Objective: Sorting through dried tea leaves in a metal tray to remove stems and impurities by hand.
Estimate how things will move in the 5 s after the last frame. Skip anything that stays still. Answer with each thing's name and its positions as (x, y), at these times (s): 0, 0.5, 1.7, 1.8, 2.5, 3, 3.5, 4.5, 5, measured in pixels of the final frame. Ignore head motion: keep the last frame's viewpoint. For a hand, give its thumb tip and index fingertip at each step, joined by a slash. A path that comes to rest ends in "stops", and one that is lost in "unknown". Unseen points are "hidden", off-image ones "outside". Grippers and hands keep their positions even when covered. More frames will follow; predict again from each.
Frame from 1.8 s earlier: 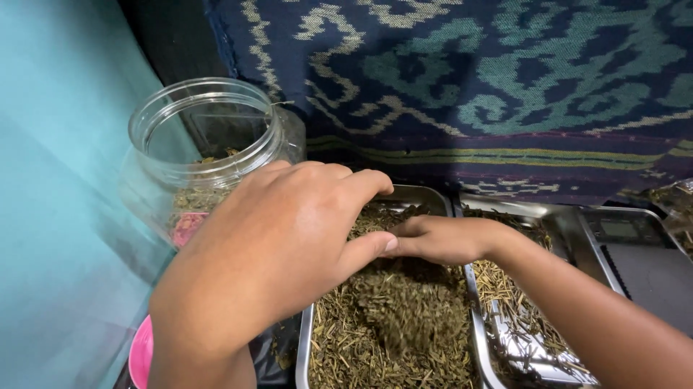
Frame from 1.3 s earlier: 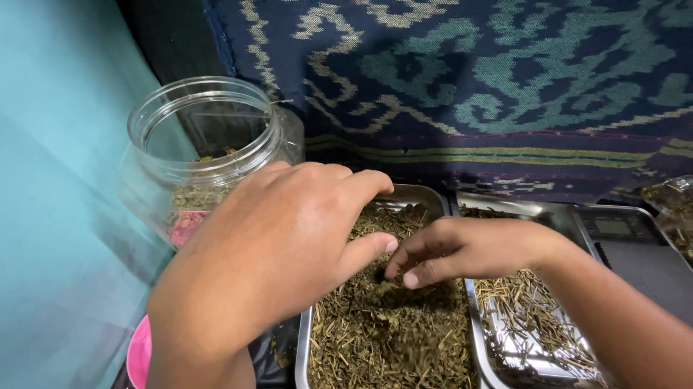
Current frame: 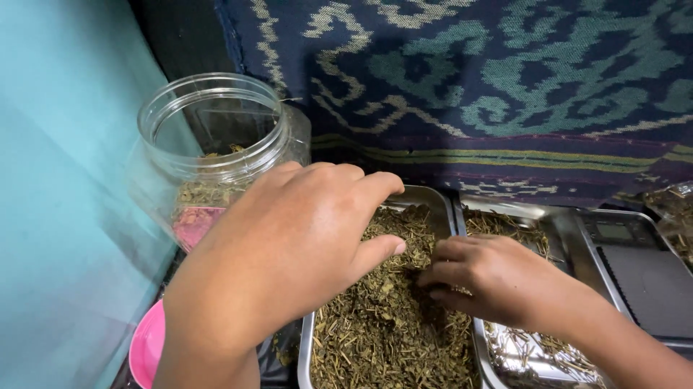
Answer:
thin tea stem: hidden hidden (424, 205) (451, 218) hidden hidden hidden hidden hidden
left hand: (394, 246)/(384, 206) (414, 242)/(404, 226) (403, 213)/(391, 221) (390, 231)/(379, 232) (359, 213)/(361, 224) (360, 214)/(363, 228) (358, 219)/(359, 228) (390, 207)/(383, 227) (394, 204)/(387, 222)
right hand: (432, 297)/(422, 282) (402, 231)/(410, 228) (432, 214)/(430, 210) (458, 223)/(452, 222) (425, 239)/(429, 226) (440, 229)/(440, 223) (433, 223)/(430, 213) (421, 225)/(416, 233) (414, 221)/(409, 232)

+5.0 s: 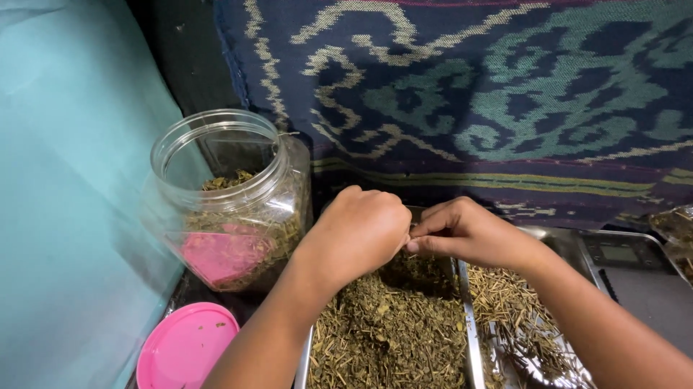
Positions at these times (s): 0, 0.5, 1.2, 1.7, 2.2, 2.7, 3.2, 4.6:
dried tea leaf piece: (409, 238) (422, 227) (428, 226) (402, 153) hidden hidden hidden hidden
left hand: (391, 228)/(384, 245) (417, 221)/(407, 224) (417, 212)/(405, 223) (396, 154)/(392, 159) (270, 126)/(249, 92) (395, 240)/(376, 232) (383, 177)/(375, 187) (358, 145)/(334, 106)
right hand: (409, 245)/(405, 255) (423, 236)/(415, 248) (426, 233)/(425, 247) (391, 267)/(378, 256) (384, 308)/(380, 294) (402, 268)/(400, 273) (396, 242)/(391, 244) (399, 268)/(368, 253)

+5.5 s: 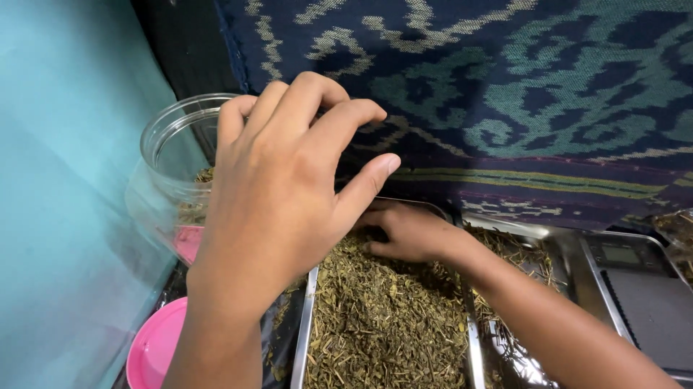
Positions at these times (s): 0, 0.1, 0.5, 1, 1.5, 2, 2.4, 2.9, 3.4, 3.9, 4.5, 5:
dried tea stem with leaf: hidden hidden hidden (408, 217) (401, 209) (392, 199) (393, 215) (395, 208) (404, 221) (425, 225) (426, 230) (427, 231)
left hand: (394, 157)/(375, 118) (393, 158)/(375, 120) (397, 164)/(378, 123) (414, 186)/(400, 148) (402, 189)/(386, 171) (396, 197)/(377, 202) (394, 217)/(389, 214) (396, 225)/(398, 196) (397, 222)/(390, 213) (407, 218)/(402, 232) (412, 216)/(405, 234) (421, 225)/(405, 239)
right hand: (367, 248)/(348, 230) (350, 252)/(348, 234) (355, 255)/(360, 246) (388, 226)/(393, 228) (383, 208)/(377, 214) (386, 211)/(385, 213) (394, 215)/(394, 217) (396, 195)/(387, 195) (399, 209)/(392, 224) (432, 232)/(410, 230) (429, 232)/(418, 232) (434, 230)/(424, 231)

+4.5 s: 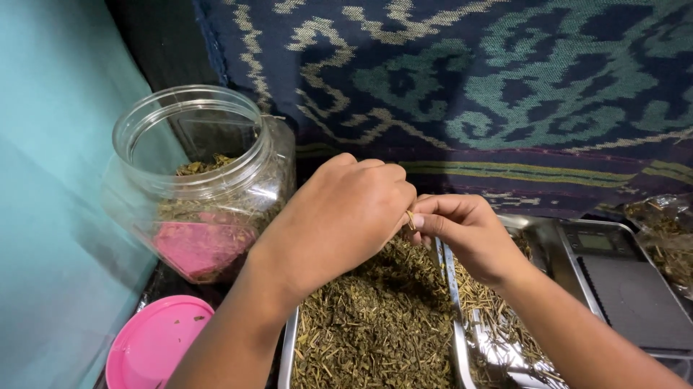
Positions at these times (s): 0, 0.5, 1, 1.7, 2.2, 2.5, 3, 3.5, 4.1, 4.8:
left hand: (398, 207)/(391, 225) (406, 215)/(391, 230) (390, 215)/(381, 233) (394, 213)/(386, 227) (385, 204)/(375, 229) (377, 219)/(374, 239) (396, 225)/(391, 243) (404, 221)/(401, 234) (411, 231)/(407, 249) (367, 233)/(374, 260)
right hand: (414, 223)/(404, 223) (420, 221)/(410, 223) (400, 233)/(398, 231) (402, 232)/(401, 233) (411, 240)/(414, 244) (414, 240)/(414, 247) (416, 230)/(410, 248) (420, 228)/(416, 247) (446, 238)/(438, 261) (476, 257)/(498, 264)

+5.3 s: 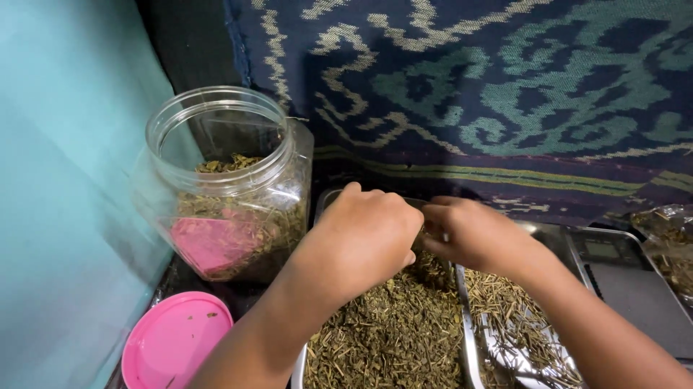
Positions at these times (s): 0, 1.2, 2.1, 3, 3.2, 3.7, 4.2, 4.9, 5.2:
short pale tea stem: hidden hidden hidden (403, 293) (415, 276) (436, 269) hidden hidden hidden
left hand: (410, 256)/(398, 246) (386, 221)/(399, 232) (386, 230)/(391, 231) (370, 223)/(382, 243) (386, 229)/(389, 248) (411, 245)/(398, 246) (414, 251)/(403, 243) (417, 253)/(401, 249) (422, 263)/(406, 254)
right hand: (425, 242)/(431, 240) (389, 232)/(385, 225) (421, 247)/(391, 264) (418, 293)/(412, 292) (438, 283)/(434, 281) (442, 275)/(441, 269) (448, 293)/(438, 289) (505, 282)/(533, 302) (490, 304)/(481, 287)

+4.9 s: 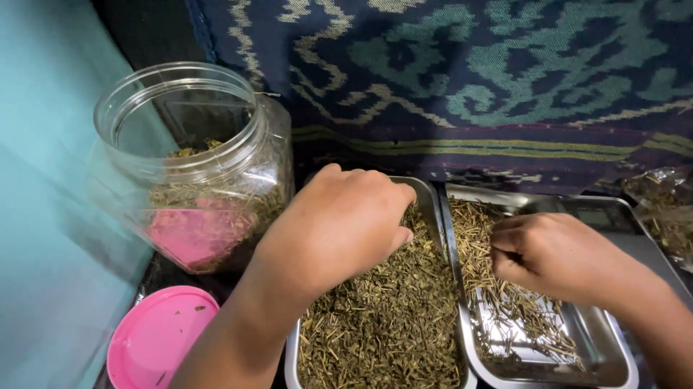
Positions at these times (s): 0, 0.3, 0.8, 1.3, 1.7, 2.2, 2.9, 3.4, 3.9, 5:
pile of dried tea leaves: (379, 297) (379, 297) (377, 291) (389, 284) (389, 293) (386, 289) (386, 291) stops
left hand: (406, 232)/(390, 229) (412, 242)/(394, 234) (401, 226)/(391, 224) (393, 220)/(384, 212) (397, 178)/(392, 175) (390, 184)/(386, 181) (396, 187)/(390, 185) (396, 194)/(385, 206) (399, 196)/(387, 204) (404, 217)/(382, 225)
right hand: (498, 256)/(526, 274) (483, 279)/(474, 262) (423, 342)/(444, 333) (523, 278)/(517, 264) (385, 221)/(385, 212) (317, 211)/(320, 213) (361, 213)/(362, 235) (423, 248)/(387, 262) (408, 292)/(388, 274) (418, 226)/(404, 219)

